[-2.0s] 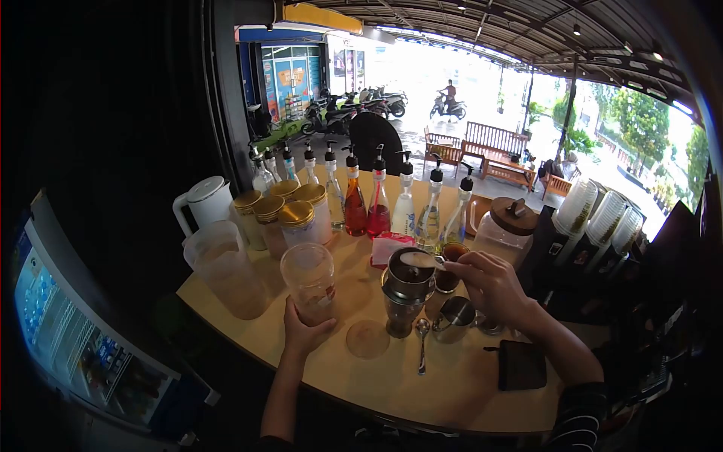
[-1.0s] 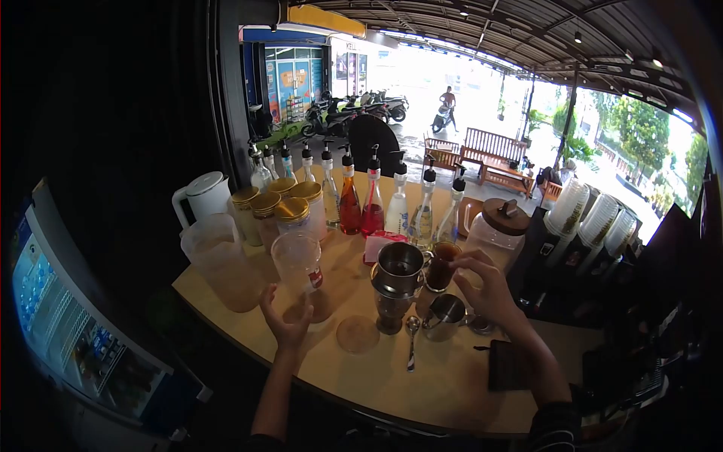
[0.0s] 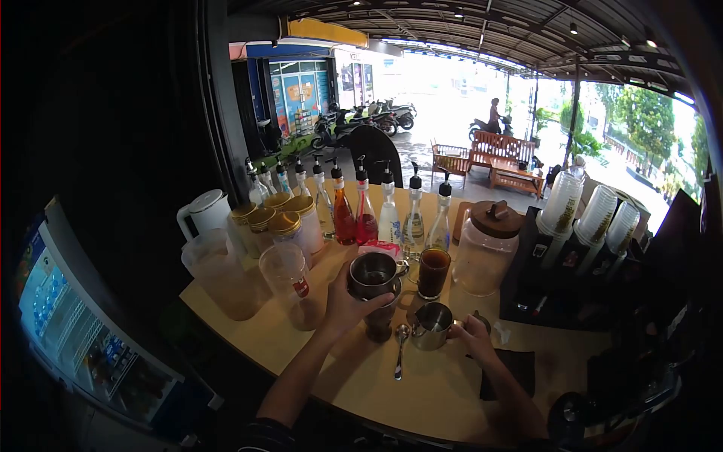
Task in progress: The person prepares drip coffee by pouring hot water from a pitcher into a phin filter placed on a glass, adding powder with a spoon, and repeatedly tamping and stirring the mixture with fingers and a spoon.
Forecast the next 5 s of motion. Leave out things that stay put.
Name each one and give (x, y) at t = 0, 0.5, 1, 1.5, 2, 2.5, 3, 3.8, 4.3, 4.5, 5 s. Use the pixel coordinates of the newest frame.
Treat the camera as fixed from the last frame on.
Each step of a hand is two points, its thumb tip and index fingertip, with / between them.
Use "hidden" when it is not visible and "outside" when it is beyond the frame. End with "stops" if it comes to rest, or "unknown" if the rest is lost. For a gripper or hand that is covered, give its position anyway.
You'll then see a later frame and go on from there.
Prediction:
steel phin coffee filter: (374, 276) (371, 276) (366, 273) (362, 269) (360, 268) (360, 268) (360, 268) (360, 269) (360, 273) (361, 273) (357, 281)
small steel pitcher: (430, 325) (441, 295) (425, 249) (410, 239) (403, 238) (402, 239) (407, 237) (410, 230) (447, 316) (443, 318) (434, 318)
right hand: (452, 325)/(456, 330) (467, 283)/(471, 284) (443, 230)/(451, 227) (421, 220)/(425, 210) (406, 219)/(417, 212) (402, 221)/(416, 213) (405, 216)/(418, 210) (421, 211)/(429, 208) (470, 304)/(477, 306) (464, 311)/(470, 317) (451, 323)/(460, 319)

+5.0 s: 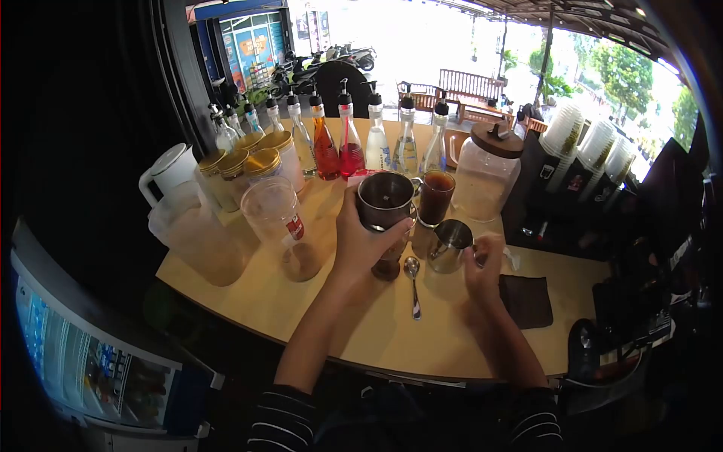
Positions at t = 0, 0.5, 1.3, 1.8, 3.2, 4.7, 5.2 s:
metal spoon: (413, 286) (422, 274) (395, 183) hidden hidden hidden hidden
right hand: (469, 249)/(478, 244) (429, 286)/(433, 287) (428, 187)/(408, 180) (409, 193)/(401, 186) (412, 194)/(400, 185) (428, 207)/(417, 193) (415, 193)/(399, 186)

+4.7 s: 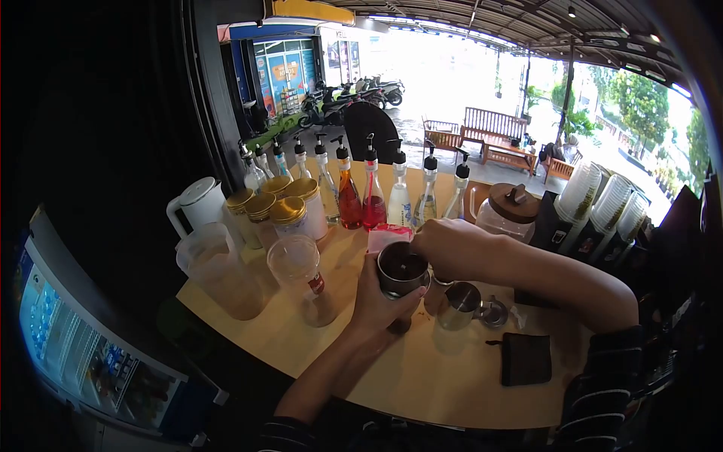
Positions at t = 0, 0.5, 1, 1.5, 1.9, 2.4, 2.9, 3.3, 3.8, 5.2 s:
left hand: (425, 290)/(391, 254) (424, 290)/(392, 254) (416, 294)/(392, 250) (423, 290)/(385, 244) (419, 290)/(394, 246) (425, 290)/(395, 247) (423, 284)/(395, 237) (418, 283)/(399, 232) (426, 287)/(401, 234) (403, 284)/(389, 228)
right hand: (438, 281)/(430, 267) (428, 267)/(414, 259) (429, 254)/(414, 249) (427, 260)/(415, 251) (436, 265)/(426, 252) (424, 279)/(420, 265) (425, 267)/(417, 260) (435, 253)/(430, 251) (435, 267)/(431, 264) (425, 262)/(423, 261)

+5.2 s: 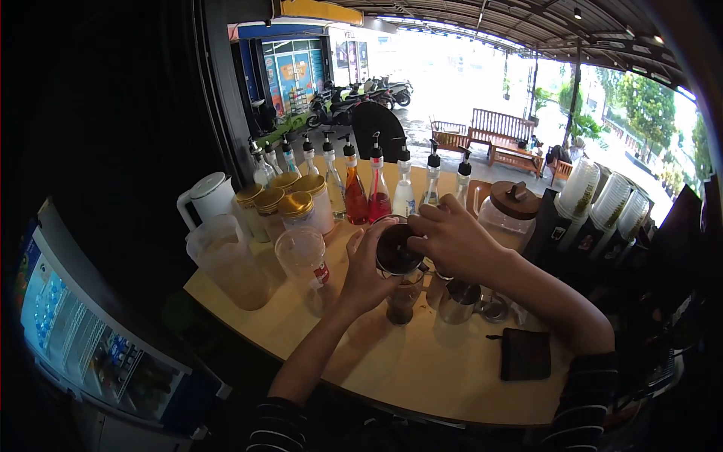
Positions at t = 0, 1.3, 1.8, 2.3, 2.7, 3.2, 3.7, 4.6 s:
metal spoon: (406, 246) (408, 244) (409, 245) (410, 245) (429, 241) (457, 227) (471, 284) (435, 321)
left hand: (404, 274)/(391, 219) (411, 274)/(399, 219) (406, 272)/(397, 220) (410, 273)/(395, 220) (419, 271)/(399, 218) (415, 265)/(394, 218) (411, 259)/(388, 218) (412, 269)/(393, 224)
right hand: (425, 251)/(422, 250) (432, 251)/(423, 243) (432, 249)/(424, 247) (434, 253)/(426, 250) (455, 243)/(450, 237) (487, 241)/(482, 239) (494, 290)/(487, 286) (447, 343)/(442, 322)

